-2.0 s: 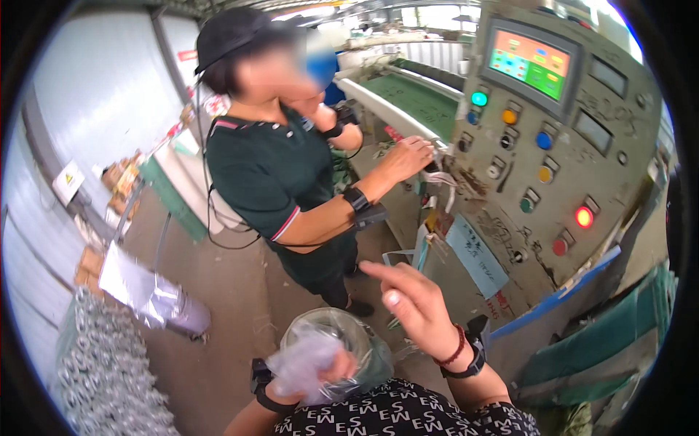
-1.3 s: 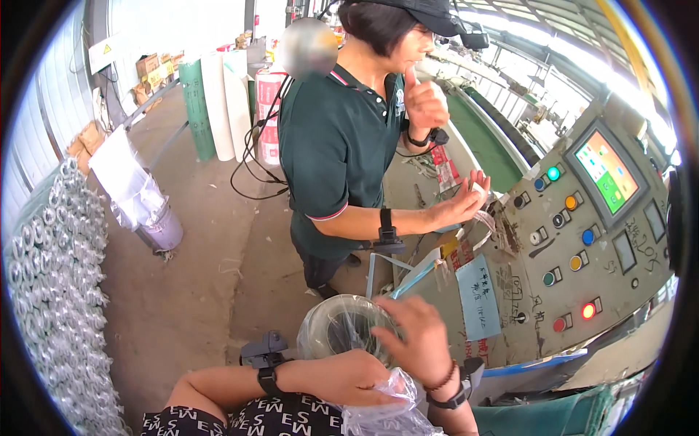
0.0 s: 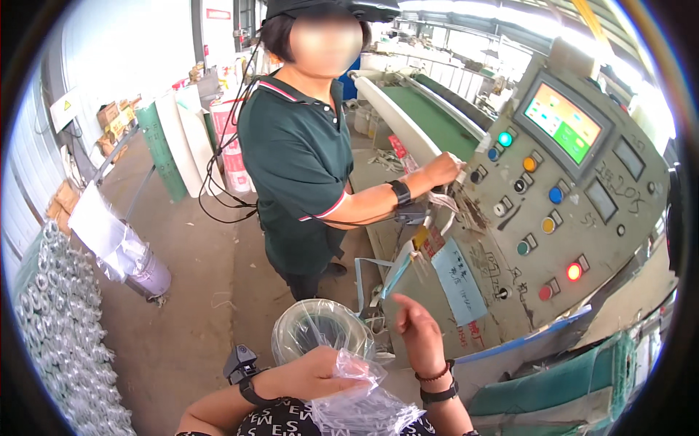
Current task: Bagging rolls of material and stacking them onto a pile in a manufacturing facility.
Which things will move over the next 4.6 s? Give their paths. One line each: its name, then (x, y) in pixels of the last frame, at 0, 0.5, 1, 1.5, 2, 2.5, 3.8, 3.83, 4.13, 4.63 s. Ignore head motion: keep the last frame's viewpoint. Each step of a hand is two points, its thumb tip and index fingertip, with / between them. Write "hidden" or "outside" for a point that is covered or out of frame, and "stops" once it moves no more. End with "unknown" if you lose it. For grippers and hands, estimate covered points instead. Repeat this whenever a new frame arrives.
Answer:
crumpled clear plastic bag: (363, 401) (382, 410) (341, 403) (372, 315) (262, 300) (368, 290) (392, 405) (400, 398) (373, 397) (418, 365)
left hand: (363, 384)/(368, 381) (375, 395)/(377, 388) (338, 398)/(349, 390) (373, 298)/(385, 277) (326, 344)/(321, 304) (341, 351)/(350, 334) (286, 346)/(345, 342) (298, 346)/(348, 343) (358, 359)/(362, 362) (377, 365)/(389, 355)
right hand: (418, 309)/(397, 298) (348, 319)/(338, 312) (365, 367)/(357, 314) (300, 342)/(299, 308) (273, 341)/(256, 312) (333, 363)/(307, 325) (387, 428)/(375, 415) (390, 420)/(381, 408) (379, 397)/(367, 393) (409, 379)/(397, 378)

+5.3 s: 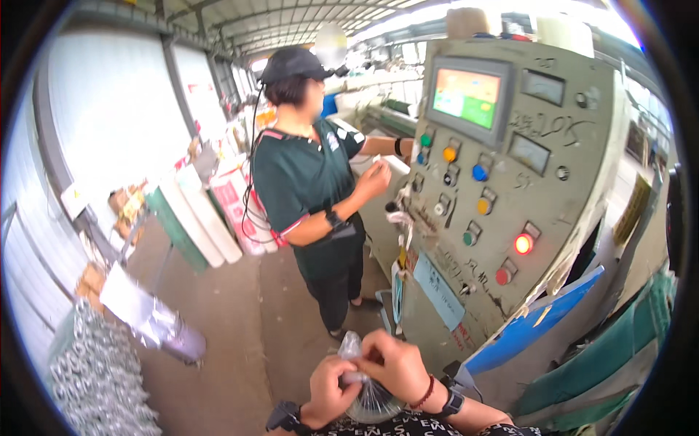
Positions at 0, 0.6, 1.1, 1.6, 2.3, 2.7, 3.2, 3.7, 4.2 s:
crumpled clear plastic bag: (351, 354) (362, 355) (352, 355) (353, 358) (358, 386) (356, 378) (340, 400) (350, 390) (334, 392)
left hand: (359, 380)/(350, 367) (365, 382)/(364, 352) (356, 373)/(347, 328) (350, 368)/(349, 339) (347, 379)/(341, 361) (339, 374)/(341, 357) (346, 400)/(351, 381) (347, 398)/(356, 384) (337, 398)/(344, 385)
right hand: (357, 362)/(368, 351) (373, 374)/(375, 362) (364, 363)/(368, 353) (364, 370)/(364, 359) (363, 393)/(346, 377) (361, 391)/(348, 377) (351, 386)/(336, 366) (355, 410)/(364, 399) (369, 399)/(360, 382)

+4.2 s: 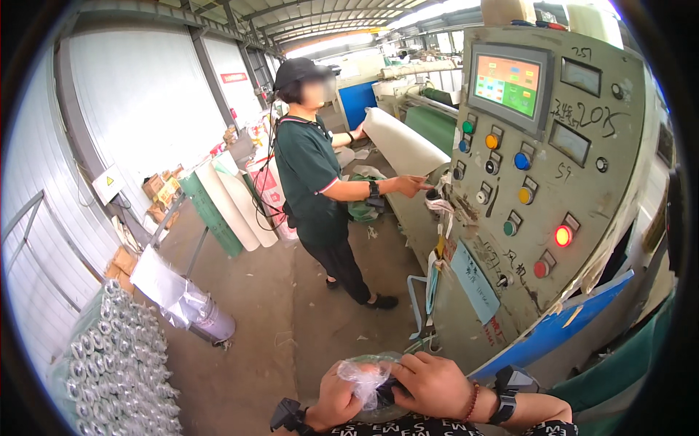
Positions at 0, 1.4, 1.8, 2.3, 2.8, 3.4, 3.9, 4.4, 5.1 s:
crumpled clear plastic bag: (364, 380) (386, 398) (376, 398) (396, 390) (379, 380) (338, 368) (336, 379) (307, 417) (306, 409)
left hand: (366, 386)/(374, 373) (379, 402)/(381, 389) (376, 402)/(383, 388) (384, 397)/(389, 382) (377, 388)/(383, 372) (350, 378)/(349, 365) (346, 395)/(341, 365) (310, 425)/(310, 412) (303, 424)/(297, 407)
right hand: (397, 390)/(391, 371) (406, 410)/(409, 400) (393, 411)/(396, 401) (388, 415)/(402, 390) (384, 405)/(400, 384) (365, 383)/(370, 363) (346, 383)/(345, 366) (327, 422)/(324, 409) (309, 422)/(290, 398)

